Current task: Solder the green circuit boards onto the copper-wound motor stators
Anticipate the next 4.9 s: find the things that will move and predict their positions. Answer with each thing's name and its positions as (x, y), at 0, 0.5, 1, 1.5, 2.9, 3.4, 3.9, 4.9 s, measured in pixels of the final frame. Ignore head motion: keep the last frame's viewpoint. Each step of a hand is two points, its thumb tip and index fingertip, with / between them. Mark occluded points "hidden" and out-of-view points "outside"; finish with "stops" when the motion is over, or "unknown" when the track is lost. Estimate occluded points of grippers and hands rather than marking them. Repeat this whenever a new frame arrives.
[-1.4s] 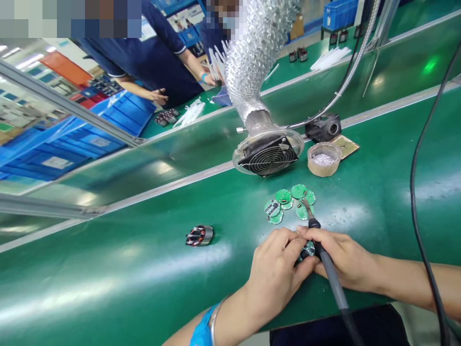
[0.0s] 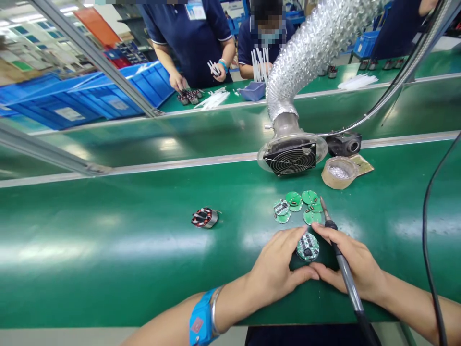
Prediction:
soldering iron: (343, 266) (336, 276) (353, 261) (331, 262) hidden (330, 253) (334, 247) (330, 252)
motor stator with circuit board attached: (308, 247) (305, 245) (294, 235) (310, 256) hidden (273, 277) stops
copper-wound motor stator: (205, 217) (205, 217) (205, 217) (205, 217) (209, 222) (255, 237) (311, 237) (308, 241)
left hand: (319, 279)/(309, 229) (318, 263)/(308, 230) (282, 216)/(299, 231) (303, 240)/(317, 248) (215, 227)/(222, 200) (261, 223)/(251, 228) (301, 232)/(289, 233) (265, 211)/(258, 218)
right hand: (319, 261)/(319, 230) (322, 260)/(315, 244) (333, 240)/(324, 229) (317, 253)/(308, 231) unknown

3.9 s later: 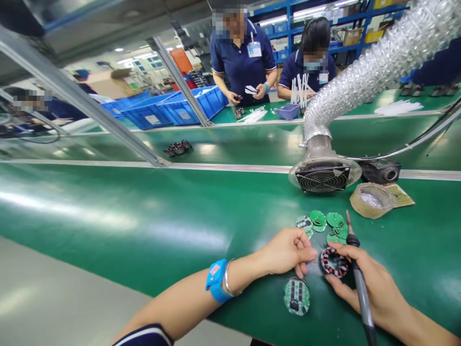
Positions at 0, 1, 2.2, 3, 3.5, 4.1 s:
soldering iron: (359, 281) (355, 286) (358, 259) (392, 286) (360, 291) (366, 283)
round green circuit board: (336, 239) (336, 239) (340, 240) (351, 253) (332, 265) (329, 258)
left hand: (325, 254)/(310, 253) (289, 224)/(280, 230) (337, 236)/(329, 238) (322, 238)/(326, 240) (322, 264)/(318, 261) (332, 273)/(320, 272)
right hand: (334, 273)/(335, 252) (337, 283)/(336, 262) (339, 248)/(344, 238) (354, 268)/(361, 251) (344, 279)/(326, 263) (344, 267)/(334, 257)

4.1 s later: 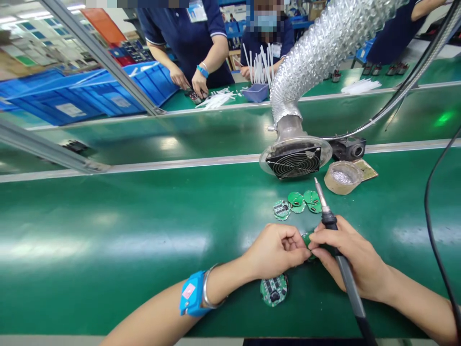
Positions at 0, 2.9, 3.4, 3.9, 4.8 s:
soldering iron: (342, 259) hidden hidden hidden (410, 313)
bunch of four copper-wound stators: hidden (198, 138) (192, 134) (228, 188) (226, 190)
left hand: (312, 255)/(301, 256) (210, 143)/(197, 132) (206, 149)/(194, 134) (232, 214)/(237, 180) (303, 249)/(302, 253)

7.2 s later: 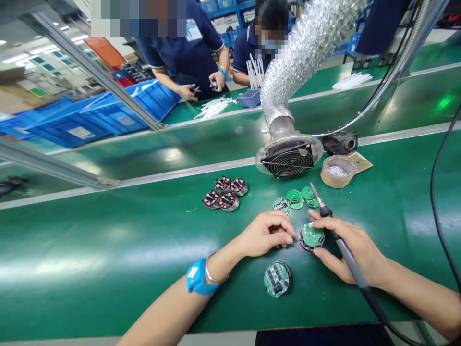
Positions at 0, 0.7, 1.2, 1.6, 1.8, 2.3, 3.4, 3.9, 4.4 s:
soldering iron: (342, 250) (342, 249) (342, 254) (348, 255) (343, 257) (388, 255) (384, 289) (384, 288) (368, 270)
left hand: (299, 243)/(297, 243) (304, 255)/(308, 254) (311, 255)/(313, 253) (317, 249)/(308, 253) (312, 245)/(307, 248) (309, 241)/(313, 246) (309, 241)/(312, 246) (307, 241)/(309, 248) (306, 242)/(308, 248)
right hand: (319, 246)/(314, 228) (322, 246)/(315, 230) (324, 242)/(314, 231) (326, 239)/(317, 234) (326, 242)/(311, 237) (367, 247)/(359, 226) (369, 277)/(348, 272) (370, 275)/(349, 273) unknown

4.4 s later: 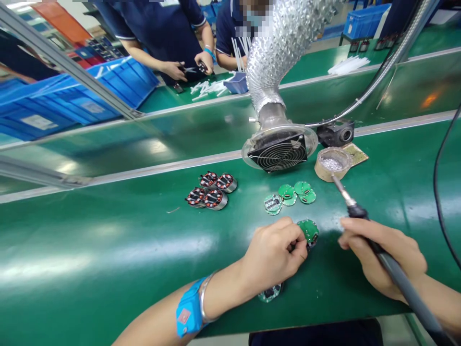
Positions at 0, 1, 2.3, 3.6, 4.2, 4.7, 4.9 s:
soldering iron: (364, 274) (341, 245) (338, 244) (366, 280) (368, 237) (339, 248) (333, 245)
left hand: (299, 242)/(301, 248) (295, 250)/(295, 246) (298, 233)/(298, 238) (295, 236)/(295, 240) (298, 239)/(296, 233) (308, 248)/(296, 229) (306, 248)/(296, 230)

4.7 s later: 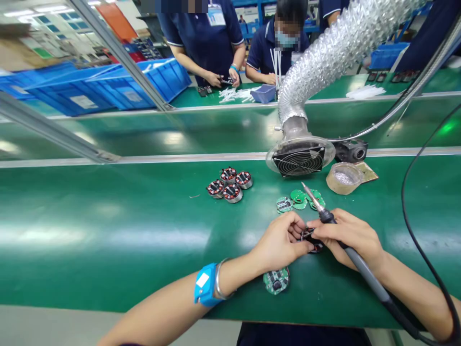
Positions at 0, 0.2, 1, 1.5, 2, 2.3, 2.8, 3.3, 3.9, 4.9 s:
soldering iron: (347, 250) (341, 247) (347, 244) (351, 244) (328, 255) (328, 255) (329, 257) (327, 263) (341, 251) (354, 260)
copper-wound motor stator: (313, 243) (313, 244) (314, 243) (313, 244) (313, 246) (312, 246) (312, 247) (312, 252) (315, 242) (324, 237)
round green circuit board: (311, 232) (313, 232) (314, 238) (313, 240) (312, 244) (311, 244) (311, 245) (312, 250) (317, 240) (326, 240)
left hand: (315, 250)/(305, 231) (312, 250)/(304, 232) (308, 250)/(300, 239) (319, 259)/(319, 236) (310, 252)/(319, 233) (310, 254)/(316, 235) (313, 254)/(315, 237) (314, 257)/(316, 241) (305, 236)/(306, 235) (320, 234)/(306, 230)
right hand: (321, 231)/(313, 234) (321, 228)/(311, 228) (318, 250)/(318, 235) (318, 260)/(320, 226) (311, 258)/(315, 233) (312, 260)/(315, 234) (308, 260)/(315, 235) (318, 257)/(313, 233) (316, 252)/(321, 228) (324, 248)/(333, 230)

